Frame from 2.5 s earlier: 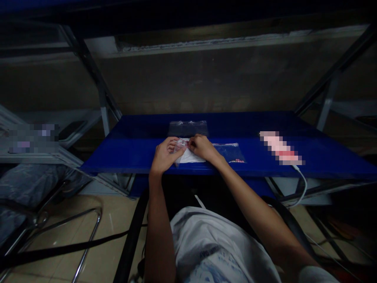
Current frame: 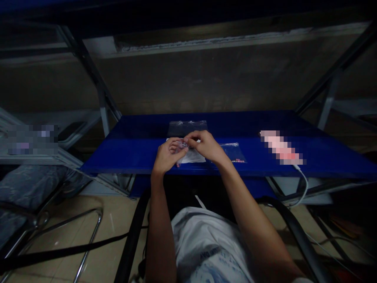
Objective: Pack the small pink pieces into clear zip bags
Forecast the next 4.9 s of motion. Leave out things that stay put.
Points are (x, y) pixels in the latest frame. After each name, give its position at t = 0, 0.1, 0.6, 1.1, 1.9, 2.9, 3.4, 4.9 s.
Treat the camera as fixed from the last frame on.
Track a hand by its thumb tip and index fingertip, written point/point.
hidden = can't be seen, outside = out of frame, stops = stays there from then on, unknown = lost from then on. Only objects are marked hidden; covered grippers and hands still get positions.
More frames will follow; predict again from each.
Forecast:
clear zip bag: (182, 149) (183, 149) (187, 151) (191, 149) (195, 147) (198, 151) (202, 150) (255, 149)
left hand: (188, 150)/(183, 142) (188, 150)/(183, 142) (185, 142)/(183, 139) (186, 137)/(184, 140) (190, 137)/(189, 139) (202, 140)/(199, 141) (203, 139)/(200, 142) (252, 142)/(248, 143)
right hand: (186, 140)/(182, 143) (185, 142)/(183, 146) (191, 144)/(192, 145) (196, 141)/(197, 142) (199, 136)/(200, 142) (201, 141)/(201, 143) (203, 141)/(203, 141) (259, 151)/(262, 143)

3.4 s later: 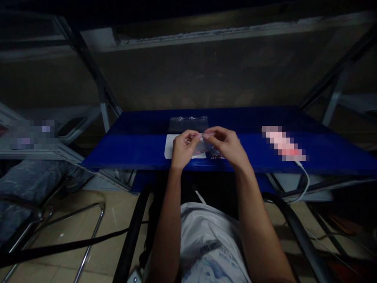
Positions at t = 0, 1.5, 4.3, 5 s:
clear zip bag: (202, 145) (256, 145) (247, 151) (247, 151)
left hand: (203, 135)/(201, 137) (253, 138)/(250, 139) (192, 136)/(195, 135) (175, 127)/(170, 125)
right hand: (203, 136)/(204, 136) (260, 147)/(264, 139) unknown

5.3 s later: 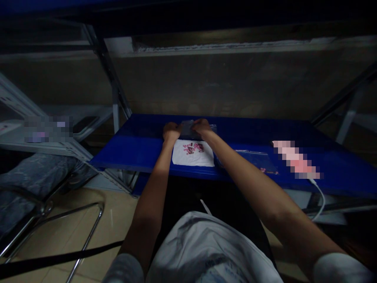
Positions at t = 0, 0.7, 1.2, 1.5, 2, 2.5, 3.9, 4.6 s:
clear zip bag: (188, 129) (201, 142) (204, 142) (202, 143) (198, 143) (198, 144) (198, 148) (188, 148)
left hand: (181, 125)/(180, 128) (197, 142)/(196, 135) (197, 139)/(199, 136) (200, 144)/(196, 132) (193, 144)/(192, 137) (202, 152)/(200, 131) (204, 151)/(202, 138) (194, 150)/(190, 138)

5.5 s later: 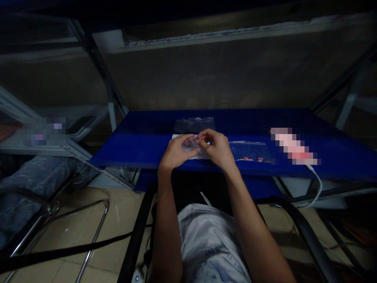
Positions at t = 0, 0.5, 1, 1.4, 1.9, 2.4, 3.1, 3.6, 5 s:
left hand: (199, 150)/(196, 137) (201, 150)/(198, 137) (201, 149)/(199, 138) (198, 148)/(195, 136) (191, 145)/(185, 135) (192, 146)/(187, 135) (193, 147)/(188, 136) stops
right hand: (198, 141)/(197, 139) (199, 141)/(194, 140) (196, 142)/(192, 142) (199, 134)/(195, 142) (196, 139)/(194, 139) (194, 133)/(193, 136) (201, 141)/(197, 142) stops

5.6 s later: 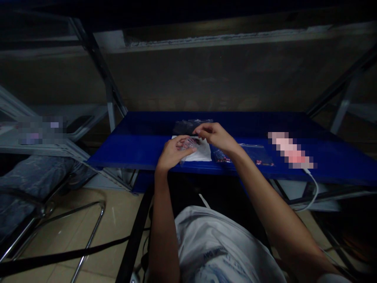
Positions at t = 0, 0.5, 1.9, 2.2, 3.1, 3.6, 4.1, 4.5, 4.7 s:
clear zip bag: (186, 145) (183, 144) (182, 144) (182, 144) (191, 146) (203, 148) stops
left hand: (196, 150)/(191, 139) (192, 149)/(187, 138) (192, 148)/(187, 138) (192, 149)/(187, 138) (199, 149)/(194, 136) (199, 139)/(196, 140) (201, 137)/(198, 138) (204, 137)/(201, 142) (201, 137)/(200, 140)
right hand: (196, 133)/(193, 136) (196, 145)/(190, 146) (194, 143)/(190, 145) (196, 139)/(192, 141) (198, 144)/(197, 149) (211, 138)/(212, 135) (211, 139)/(212, 142) stops

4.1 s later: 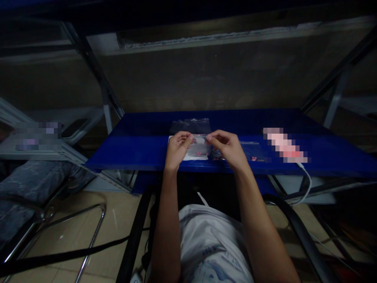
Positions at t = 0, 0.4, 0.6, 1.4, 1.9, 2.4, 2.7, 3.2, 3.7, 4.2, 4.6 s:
clear zip bag: (199, 146) (201, 146) (199, 147) (203, 146) (204, 148) (219, 146) (221, 145) (222, 150) (220, 150) stops
left hand: (195, 136)/(193, 137) (198, 137)/(196, 141) (196, 136)/(195, 139) (204, 138)/(201, 138) (204, 140)/(204, 141) (217, 149)/(217, 142) (218, 147)/(211, 135) (215, 151)/(216, 144) (215, 151)/(215, 148) (216, 149)/(215, 149) (183, 129)/(186, 128)
right hand: (205, 137)/(207, 141) (205, 138)/(207, 140) (204, 138)/(206, 140) (206, 136)/(208, 140) (204, 138)/(206, 141) (221, 132)/(222, 135) (222, 147)/(227, 138) (226, 151)/(229, 141) (228, 151)/(225, 144) (228, 148)/(227, 145) (210, 129)/(206, 127)

